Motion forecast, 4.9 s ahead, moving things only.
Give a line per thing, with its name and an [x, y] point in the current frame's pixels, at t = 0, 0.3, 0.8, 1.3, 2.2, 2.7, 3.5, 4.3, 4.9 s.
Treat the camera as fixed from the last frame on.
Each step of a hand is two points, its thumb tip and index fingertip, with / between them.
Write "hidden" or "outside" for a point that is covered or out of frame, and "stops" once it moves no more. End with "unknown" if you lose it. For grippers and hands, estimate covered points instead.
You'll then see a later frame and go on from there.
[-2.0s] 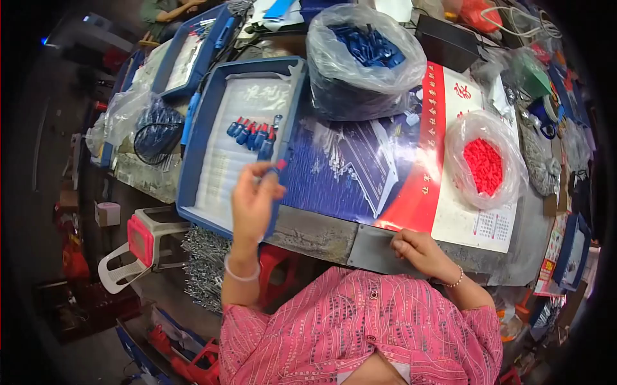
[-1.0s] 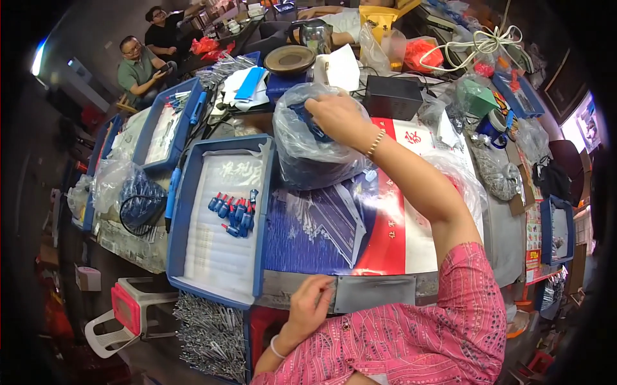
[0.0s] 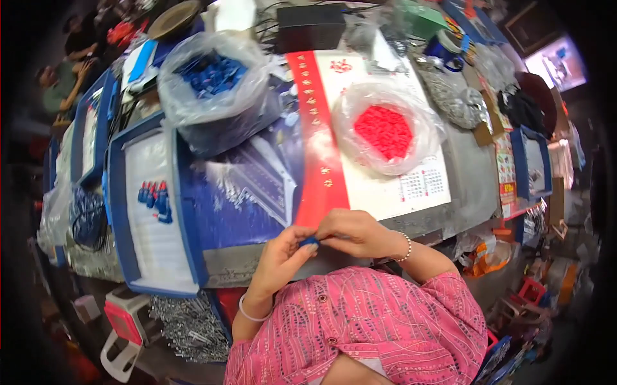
small blue plastic bottle: [308, 242] [308, 243] [314, 243] [321, 238] [306, 238] [315, 239] [317, 256] stops
small red cap: hidden hidden hidden [354, 196] [314, 222] [324, 220] [333, 248] hidden hidden
left hand: [312, 246]/[315, 232] [310, 250]/[310, 240] [313, 248]/[314, 239] [316, 240]/[319, 231] [303, 239]/[306, 232] [311, 240]/[315, 235] [315, 256]/[319, 254] [319, 266]/[317, 257] [319, 265]/[317, 256]
right hand: [332, 238]/[327, 232] [392, 148]/[392, 141] [393, 135]/[394, 133] [360, 193]/[351, 192] [323, 226]/[319, 215] [331, 216]/[326, 214] [339, 252]/[340, 243] [331, 267]/[337, 253] [337, 264]/[341, 250]

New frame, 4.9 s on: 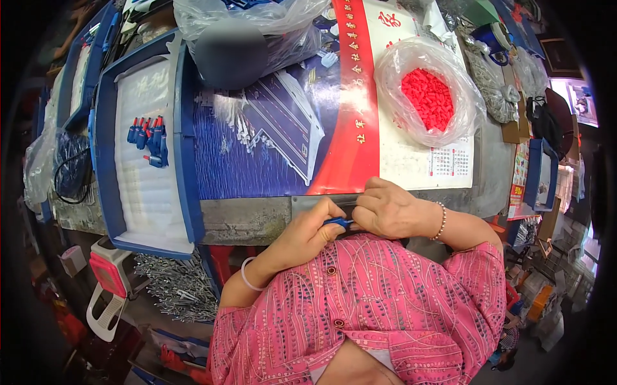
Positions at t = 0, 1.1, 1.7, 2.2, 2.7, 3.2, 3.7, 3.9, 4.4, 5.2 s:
small blue plastic bottle: [336, 222] [333, 222] [331, 222] [327, 215] [246, 193] hidden hidden hidden hidden hidden
small red cap: hidden hidden hidden [343, 210] [260, 183] hidden hidden hidden hidden hidden
left hand: [340, 231]/[338, 219] [337, 229]/[329, 214] [336, 227]/[331, 213] [332, 221]/[327, 212] [253, 203]/[247, 190] [149, 161]/[134, 153] [274, 220]/[270, 209] [276, 213]/[274, 201] [297, 209]/[296, 197] [299, 186]/[294, 158]
right hand: [358, 231]/[366, 217] [343, 214]/[362, 227] [343, 233]/[357, 223] [347, 218]/[350, 203] [331, 215]/[330, 217] [348, 200]/[344, 186] [244, 12]/outside [249, 5]/outside [254, 6]/outside [330, 189]/[320, 163]

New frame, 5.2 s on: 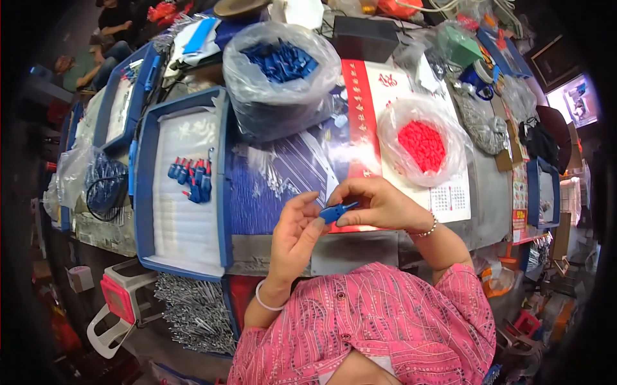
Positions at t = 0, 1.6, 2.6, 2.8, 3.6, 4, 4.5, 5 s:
small blue plastic bottle: [334, 213] [341, 231] [348, 231] [342, 227] [332, 229] [345, 229] [347, 232] [348, 234]
small red cap: hidden hidden [367, 204] [364, 207] [355, 219] [363, 207] [358, 216] [358, 220]
left hand: [320, 221]/[316, 200] [345, 239]/[347, 225] [350, 238]/[353, 223] [346, 234]/[349, 223] [347, 231]/[340, 226] [347, 231]/[347, 227] stops
right hand: [343, 223]/[336, 203] [427, 163]/[429, 158] [374, 198]/[365, 200] [364, 211]/[360, 207] [356, 223]/[353, 218] [370, 204]/[358, 205] [366, 211]/[356, 210] [364, 216]/[357, 213]

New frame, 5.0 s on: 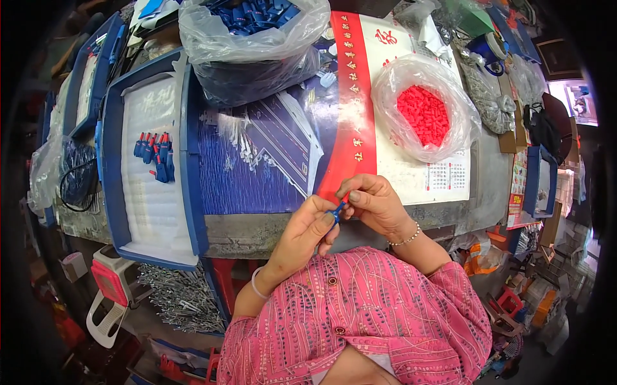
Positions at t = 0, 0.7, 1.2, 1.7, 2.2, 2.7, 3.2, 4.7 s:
small blue plastic bottle: [334, 215] [334, 225] [336, 237] [335, 238] [338, 242] [332, 235] [338, 240] [324, 225]
small red cap: [345, 199] [349, 215] [351, 225] [352, 234] [350, 231] [348, 229] hidden [339, 224]
left hand: [331, 215]/[334, 211] [332, 226]/[337, 223] [341, 242]/[338, 233] [341, 250]/[338, 238] [343, 253]/[335, 236] [341, 244]/[333, 230] [342, 248]/[331, 233] [328, 230]/[325, 221]
right hand: [352, 194]/[345, 191] [352, 223]/[346, 212] [355, 242]/[364, 227] [350, 253]/[353, 235] [352, 248]/[361, 239] [358, 241]/[359, 221] [343, 236]/[363, 241] [346, 234]/[344, 212]

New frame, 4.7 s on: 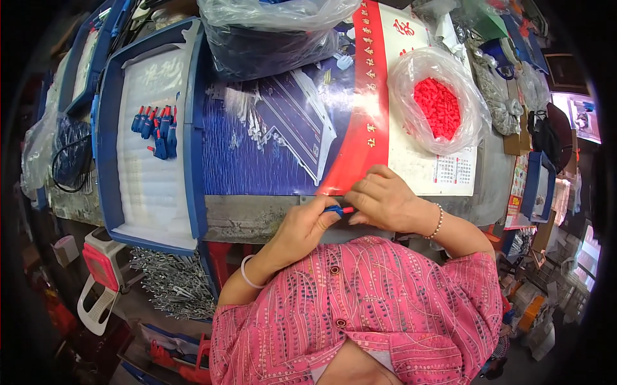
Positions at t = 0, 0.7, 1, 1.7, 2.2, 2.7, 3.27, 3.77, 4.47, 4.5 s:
small blue plastic bottle: [334, 210] [248, 177] hidden hidden hidden hidden hidden hidden hidden hidden
small red cap: [348, 210] [266, 172] hidden hidden hidden hidden hidden hidden hidden hidden
small blue plastic bottle: hidden hidden hidden hidden [329, 146] [312, 181] [319, 187] [322, 202] [345, 193] [345, 193]
left hand: [338, 215]/[334, 205] [252, 187]/[249, 175] [156, 133]/[147, 126] [266, 211]/[267, 195] [325, 173]/[318, 141] [316, 177]/[320, 167] [310, 193]/[315, 171] [329, 216]/[327, 193] [356, 201]/[356, 188] [356, 201]/[357, 189]
right hand: [355, 221]/[354, 197] [342, 220]/[344, 222] [348, 222]/[349, 212] outside [346, 147]/[341, 133] [382, 170]/[381, 158] [430, 112]/[432, 110] [437, 116]/[438, 115] [399, 156]/[389, 162] [394, 159]/[385, 164]

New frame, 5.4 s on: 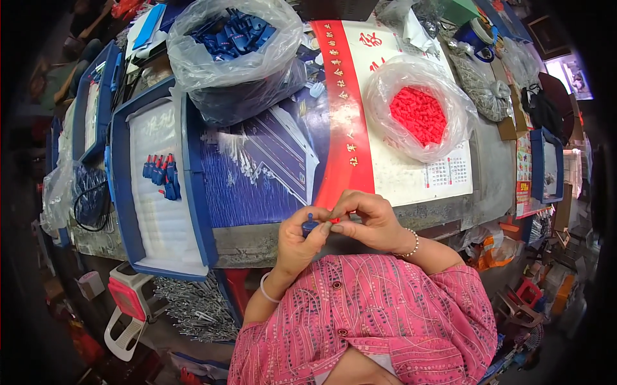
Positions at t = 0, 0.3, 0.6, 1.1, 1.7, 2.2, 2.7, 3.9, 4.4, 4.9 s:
small blue plastic bottle: [309, 226] [308, 223] [310, 224] [318, 217] [330, 228] [329, 230] [330, 230] [345, 239] [347, 241] [347, 244]
small red cap: [335, 220] [338, 213] [335, 217] [338, 213] [338, 205] [340, 205] [339, 217] hidden hidden hidden
left hand: [327, 222]/[328, 220] [327, 221]/[327, 217] [334, 221]/[327, 214] [327, 222]/[327, 215] [328, 232]/[335, 220] [324, 229]/[332, 220] [327, 233]/[335, 227] [341, 243]/[348, 239] [346, 249]/[343, 238] [346, 252]/[346, 241]
right hand: [339, 228]/[335, 219] [339, 220]/[339, 211] [341, 224]/[334, 213] [342, 222]/[339, 209] [347, 200]/[339, 199] [346, 202]/[338, 200] [346, 216]/[341, 214] [366, 237]/[361, 228] [364, 246]/[365, 238] [364, 249]/[365, 239]

